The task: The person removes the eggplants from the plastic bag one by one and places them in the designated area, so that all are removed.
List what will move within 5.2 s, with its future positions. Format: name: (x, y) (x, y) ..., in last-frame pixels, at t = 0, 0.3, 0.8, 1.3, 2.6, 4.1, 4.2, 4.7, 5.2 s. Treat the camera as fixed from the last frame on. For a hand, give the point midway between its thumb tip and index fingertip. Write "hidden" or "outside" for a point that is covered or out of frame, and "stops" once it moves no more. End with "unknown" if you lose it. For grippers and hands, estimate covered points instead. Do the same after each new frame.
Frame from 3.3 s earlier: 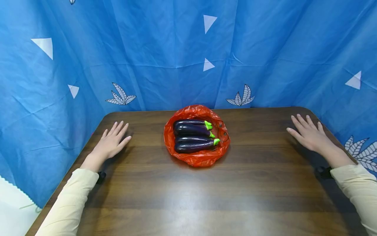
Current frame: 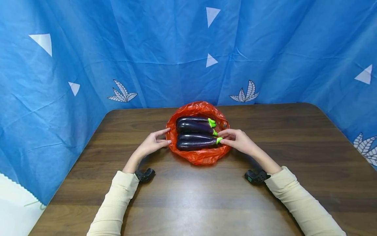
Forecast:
purple eggplant with green stem: (199, 144) (198, 144) (198, 144) (201, 140) (252, 117) (251, 119) stops
right hand: (219, 139) (212, 141) (209, 143) (214, 139) (266, 118) (265, 119) (265, 119) (268, 117) (241, 112)

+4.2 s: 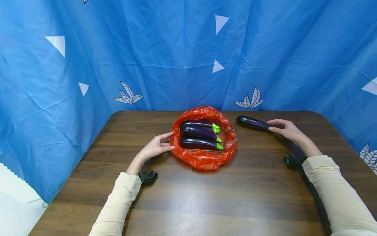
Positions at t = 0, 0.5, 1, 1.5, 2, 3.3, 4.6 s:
purple eggplant with green stem: (200, 132) (200, 132) (200, 132) (200, 132) (200, 132) (203, 129) (243, 121)
right hand: (270, 125) (272, 123) (246, 117) (215, 131) (211, 137) (214, 128) (255, 121)

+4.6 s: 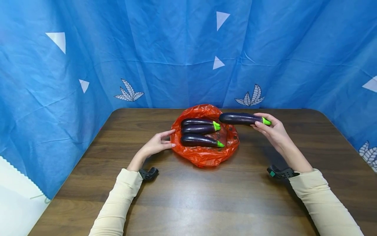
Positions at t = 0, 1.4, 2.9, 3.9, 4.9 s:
purple eggplant with green stem: (244, 119) (260, 129) stops
right hand: (256, 119) (270, 130) (266, 123) (213, 131) (207, 141)

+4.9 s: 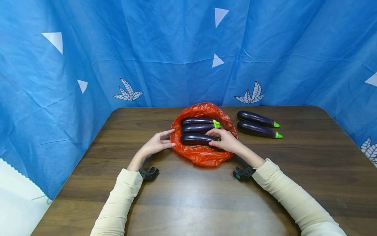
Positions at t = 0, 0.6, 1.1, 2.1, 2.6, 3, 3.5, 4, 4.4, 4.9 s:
purple eggplant with green stem: (201, 139) (204, 136) (217, 130) (259, 129) (265, 134) (266, 138) (264, 141) stops
right hand: (207, 140) (212, 133) (225, 127) (270, 128) (278, 134) (277, 137) (277, 141) (278, 140) (276, 136) (250, 122)

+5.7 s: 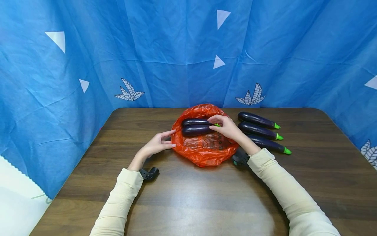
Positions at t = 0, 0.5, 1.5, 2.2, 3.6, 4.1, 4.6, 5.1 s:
purple eggplant with green stem: (201, 130) (201, 132) (200, 130) (203, 128) (244, 134) (265, 139) (271, 147) (271, 154)
right hand: (209, 124) (207, 131) (205, 129) (208, 126) (255, 134) (276, 139) (284, 149) (285, 155)

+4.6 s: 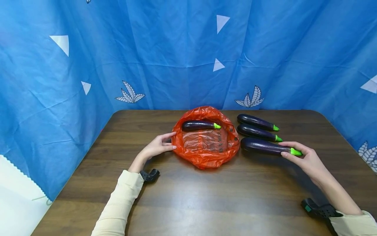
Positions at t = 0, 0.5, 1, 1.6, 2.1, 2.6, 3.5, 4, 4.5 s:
purple eggplant with green stem: (270, 147) (270, 155) (269, 157) (268, 155) (275, 160) stops
right hand: (283, 150) (284, 156) (282, 159) (280, 159) (267, 135) (210, 112) (206, 126) (205, 124) (208, 120)

